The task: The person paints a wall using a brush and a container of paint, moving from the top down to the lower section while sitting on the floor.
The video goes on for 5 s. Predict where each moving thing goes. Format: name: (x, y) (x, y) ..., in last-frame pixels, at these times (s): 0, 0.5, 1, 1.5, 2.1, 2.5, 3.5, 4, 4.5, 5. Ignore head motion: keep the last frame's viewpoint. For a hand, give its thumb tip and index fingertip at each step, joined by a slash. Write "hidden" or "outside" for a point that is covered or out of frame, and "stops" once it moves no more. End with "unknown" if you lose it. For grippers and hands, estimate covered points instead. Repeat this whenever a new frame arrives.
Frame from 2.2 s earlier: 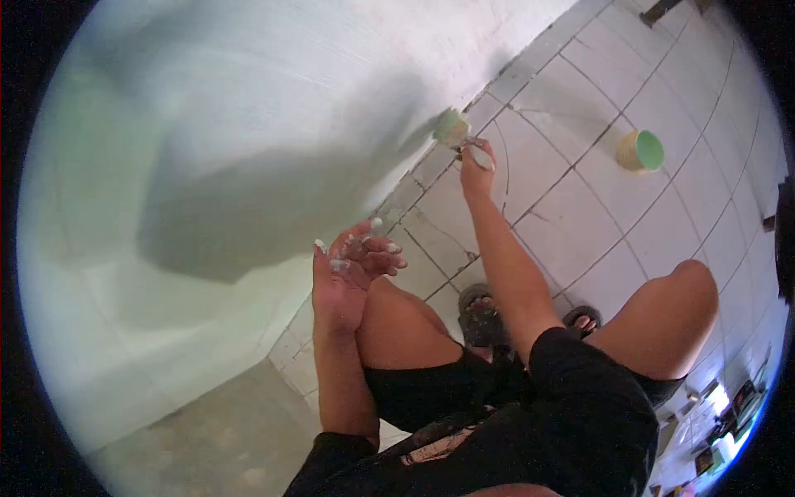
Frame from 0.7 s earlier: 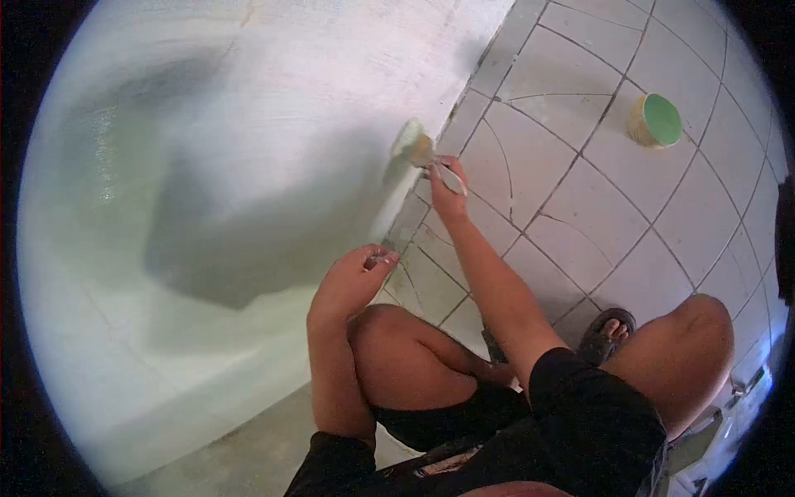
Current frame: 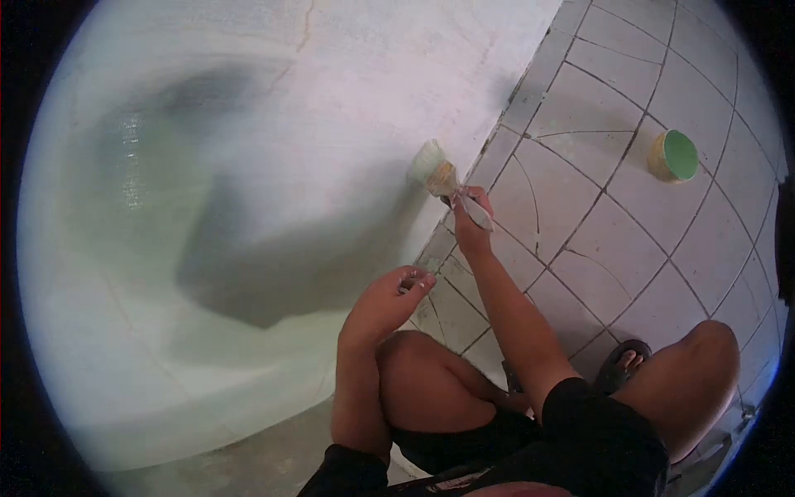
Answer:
wide paintbrush: (452, 188) (461, 182) (479, 196) (457, 192) (442, 190) (488, 185) (417, 180) (475, 193) (186, 192) (357, 199)
left hand: (431, 281)/(422, 280) (435, 284)/(424, 281) (431, 289)/(422, 287) (430, 287)/(422, 282) (419, 289)/(415, 287) (417, 292)/(415, 290) (419, 295)/(415, 292) (429, 295)/(423, 291) (434, 269)/(433, 271) (424, 261)/(421, 267)
right hand: (459, 196)/(462, 193) (460, 189)/(464, 181) (476, 204)/(479, 199) (461, 200)/(464, 194) (446, 203)/(448, 199) (485, 188)/(489, 186) (418, 183)/(419, 181) (470, 195)/(473, 190) (204, 214)/(210, 204) (362, 198)/(370, 194)

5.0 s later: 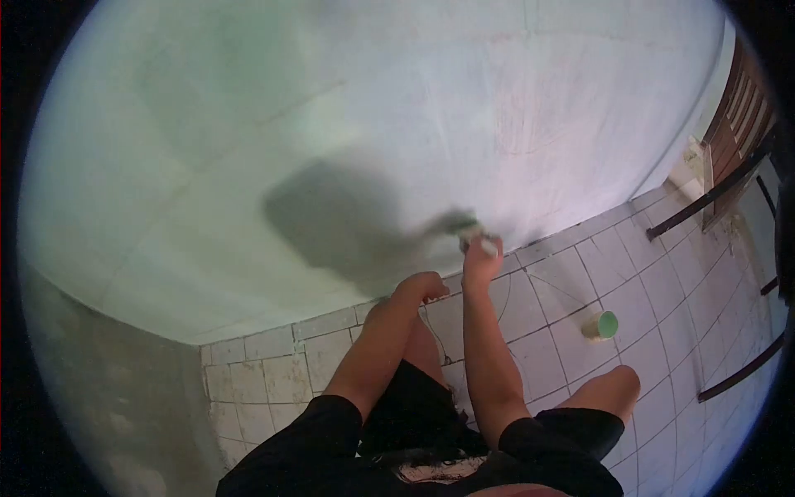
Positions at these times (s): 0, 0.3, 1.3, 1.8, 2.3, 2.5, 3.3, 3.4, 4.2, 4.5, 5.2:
wide paintbrush: (473, 234) (474, 43) (507, 69) (491, 206) (491, 155) (489, 250) (491, 260) (491, 271) (472, 278) (476, 244) (489, 252)
left hand: (446, 293)/(434, 296) (463, 293)/(455, 292) (470, 300)/(456, 303) (463, 299)/(452, 301) (463, 293)/(455, 294) (457, 296)/(445, 300) (459, 317)/(449, 314) (467, 317)/(457, 314) (462, 337)/(451, 334) (463, 335)/(451, 331) (450, 330)/(448, 330)
right hand: (478, 236)/(482, 237) (485, 60)/(492, 64) (523, 90)/(531, 86) (500, 202)/(501, 203) (500, 167)/(508, 162) (493, 246)/(496, 246) (490, 263)/(492, 265) (491, 274)/(492, 275) (470, 280)/(472, 280) (477, 260)/(483, 258) (490, 252)/(491, 251)

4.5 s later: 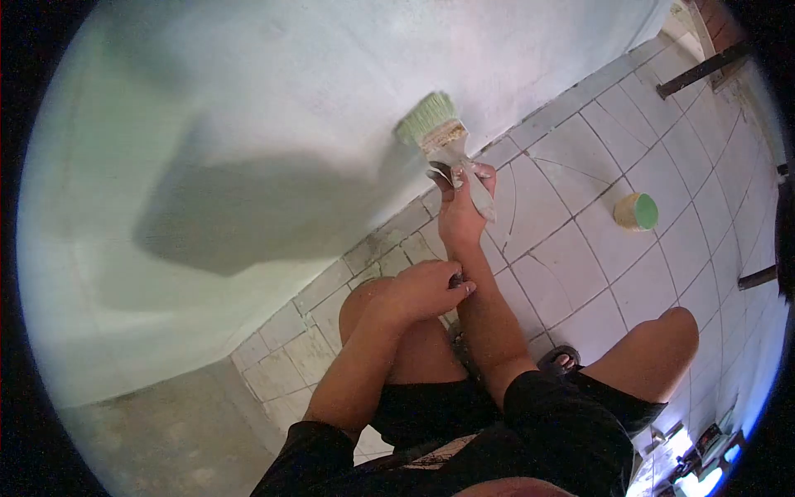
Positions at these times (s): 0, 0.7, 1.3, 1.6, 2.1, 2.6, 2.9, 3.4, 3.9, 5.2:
wide paintbrush: (450, 149) (474, 152) (470, 158) (461, 136) outside outside (460, 43) hidden hidden (607, 244)
left hand: (469, 290)/(454, 282) (452, 282)/(449, 278) (441, 286)/(457, 283) (437, 274)/(453, 270) (427, 273)/(435, 267) (429, 247)/(433, 244) (447, 217)/(438, 219) unknown
right hand: (459, 172)/(467, 167) (475, 151)/(476, 149) (469, 166)/(473, 165) (460, 137)/(463, 140) outside outside (462, 47)/(464, 31) unknown

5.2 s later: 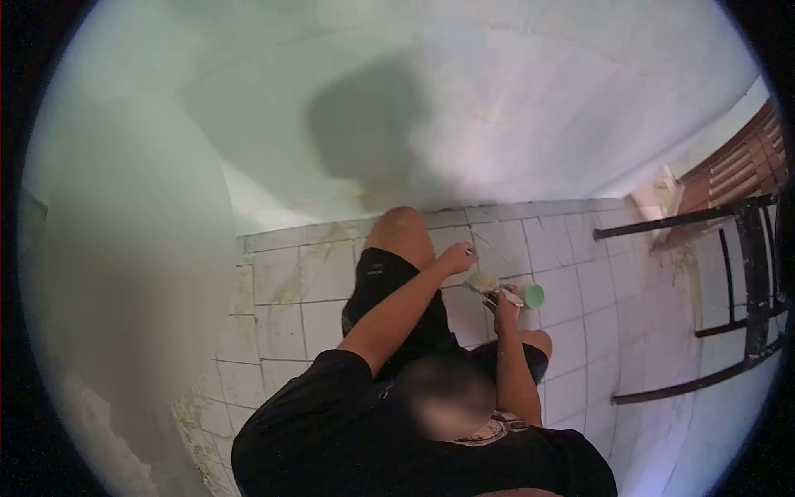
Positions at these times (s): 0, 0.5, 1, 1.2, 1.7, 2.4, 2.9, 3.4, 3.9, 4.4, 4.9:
wide paintbrush: (496, 290) (533, 307) (544, 305) (543, 302) (568, 304) (549, 297) (542, 293) (541, 294) (544, 297) (552, 303) (550, 309)
left hand: (477, 259)/(473, 255) (495, 277)/(491, 273) (500, 287)/(496, 288) (481, 294)/(475, 291) (502, 289)/(497, 290) (530, 278)/(520, 287) (527, 277)/(520, 288) (527, 277)/(520, 289) (527, 279)/(521, 292) (526, 279)/(519, 290) (519, 279)/(510, 287)
right hand: (498, 292)/(504, 283) (541, 315)/(541, 309) (553, 320)/(548, 313) (552, 313)/(547, 308) (574, 313)/(574, 307) (553, 298)/(554, 295) (543, 294)/(545, 289) (541, 295)/(544, 291) (545, 299)/(548, 294) (555, 308)/(557, 303) (555, 317)/(557, 312)

